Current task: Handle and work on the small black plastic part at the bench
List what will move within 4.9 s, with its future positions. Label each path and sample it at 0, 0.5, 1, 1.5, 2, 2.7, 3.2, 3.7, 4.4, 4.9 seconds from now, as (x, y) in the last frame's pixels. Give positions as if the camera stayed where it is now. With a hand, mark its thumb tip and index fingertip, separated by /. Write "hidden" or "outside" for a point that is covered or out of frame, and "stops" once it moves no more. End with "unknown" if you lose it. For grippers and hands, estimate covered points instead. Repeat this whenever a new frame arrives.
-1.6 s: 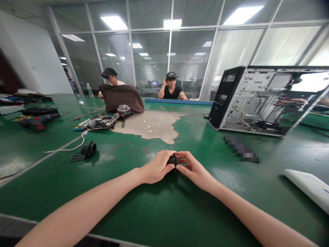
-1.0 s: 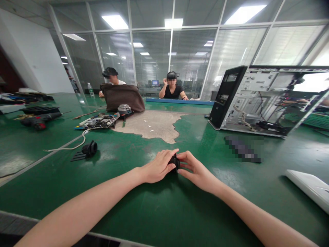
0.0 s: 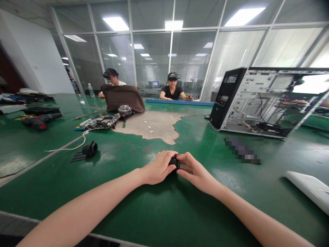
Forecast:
left hand: (175, 166)/(180, 156) (175, 166)/(179, 155) (175, 165)/(179, 155) (175, 165)/(179, 155) (175, 165)/(179, 155) (175, 163)/(178, 154) (177, 173)/(179, 152) (176, 167)/(181, 151) (179, 181)/(180, 155) (179, 177)/(179, 153)
right hand: (179, 170)/(178, 163) (178, 170)/(178, 162) (179, 169)/(179, 162) (179, 167)/(178, 162) (179, 170)/(178, 162) (179, 165)/(179, 158) (177, 166)/(175, 160) (178, 164)/(177, 156) (177, 170)/(179, 162) (177, 168)/(177, 161)

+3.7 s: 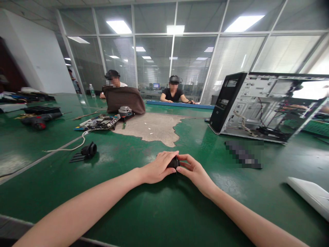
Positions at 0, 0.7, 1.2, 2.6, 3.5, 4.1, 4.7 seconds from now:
left hand: (176, 170)/(180, 154) (179, 185)/(180, 158) (179, 180)/(179, 156) (175, 180)/(178, 156) stops
right hand: (177, 167)/(177, 159) (177, 174)/(179, 165) (177, 171)/(177, 164) (177, 170)/(176, 163) (178, 167)/(177, 162) (178, 169)/(176, 162) (177, 172)/(176, 164)

